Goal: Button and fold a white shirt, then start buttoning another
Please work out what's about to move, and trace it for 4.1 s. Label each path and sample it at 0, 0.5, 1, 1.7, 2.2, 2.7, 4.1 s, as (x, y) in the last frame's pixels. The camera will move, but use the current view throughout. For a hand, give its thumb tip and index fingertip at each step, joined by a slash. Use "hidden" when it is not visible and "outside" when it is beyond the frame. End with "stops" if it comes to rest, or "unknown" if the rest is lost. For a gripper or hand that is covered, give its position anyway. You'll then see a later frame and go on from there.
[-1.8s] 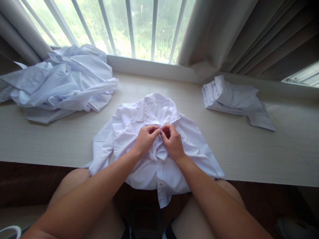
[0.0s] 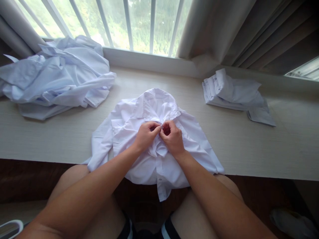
left hand: (161, 127)/(163, 129) (160, 125)/(161, 126) (162, 127)/(161, 127) (160, 126)/(161, 127) (161, 126)/(160, 128) (162, 124)/(159, 128) (146, 116)/(143, 121)
right hand: (160, 130)/(163, 128) (162, 126)/(162, 130) (163, 126)/(163, 130) (162, 126)/(164, 130) (161, 127)/(163, 131) (160, 127)/(163, 131) (180, 111)/(180, 117)

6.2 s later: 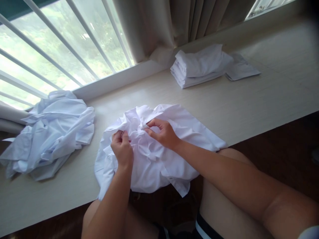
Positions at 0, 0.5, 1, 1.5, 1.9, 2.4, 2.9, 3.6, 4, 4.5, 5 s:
left hand: (126, 131)/(129, 131) (143, 133)/(139, 129) (142, 132)/(141, 129) (144, 132)/(141, 132) (143, 133)/(140, 132) (146, 133)/(142, 131) stops

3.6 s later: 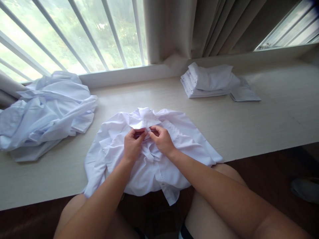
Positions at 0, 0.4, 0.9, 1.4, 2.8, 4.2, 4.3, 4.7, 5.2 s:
right hand: (147, 132)/(147, 131) (147, 132)/(146, 130) (148, 133)/(146, 131) (148, 132)/(146, 131) (148, 133)/(145, 129) (147, 135)/(143, 131) (147, 136)/(142, 131) (145, 139)/(140, 133) (145, 139)/(142, 131)

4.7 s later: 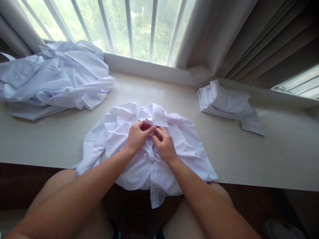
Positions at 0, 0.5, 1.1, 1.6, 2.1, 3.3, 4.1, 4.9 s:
right hand: (152, 135)/(149, 127) (153, 135)/(151, 126) (154, 132)/(155, 130) stops

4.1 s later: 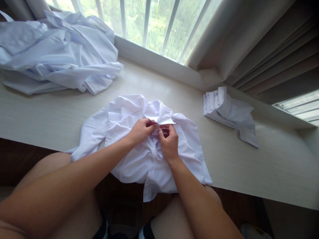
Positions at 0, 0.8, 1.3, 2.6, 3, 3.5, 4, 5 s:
white button-up shirt: (150, 142) (150, 142) (150, 142) (149, 142) (149, 142) (149, 141) (150, 141) (162, 142)
left hand: (160, 125)/(158, 127) (160, 126)/(158, 127) (160, 125)/(158, 128) (159, 126)/(158, 130) (160, 125)/(156, 129) (161, 125)/(156, 128) (163, 127)/(157, 128) (129, 126)/(122, 126)
right hand: (159, 128)/(160, 128) (159, 128)/(160, 128) (160, 127)/(161, 127) (158, 128)/(159, 128) (158, 129)/(160, 129) (159, 128)/(161, 128) (159, 126)/(163, 129) (162, 130)/(159, 139)

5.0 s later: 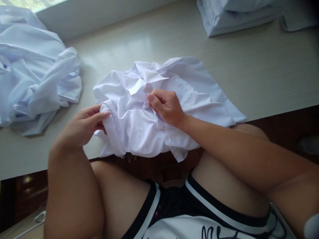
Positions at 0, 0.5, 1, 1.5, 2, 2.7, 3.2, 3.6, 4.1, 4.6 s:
white button-up shirt: (159, 110) (173, 108) (173, 108) (166, 110) (167, 109) (167, 110) (169, 108) stops
left hand: (114, 114)/(112, 118) (135, 77)/(140, 85) (166, 109)/(157, 93) (129, 87)/(137, 89) (134, 88)/(133, 85) (132, 88)/(127, 85) (139, 92)/(133, 93) (150, 95)/(143, 94) (147, 92)/(141, 93) (145, 92)/(141, 93)
right hand: (145, 97)/(153, 108) (135, 117)/(145, 124) (164, 66)/(155, 85) (138, 104)/(145, 99) (145, 87)/(143, 97) (146, 83)/(151, 91) (150, 81)/(151, 88) (145, 87)/(150, 94) (148, 85)/(147, 93) (148, 86)/(145, 92)

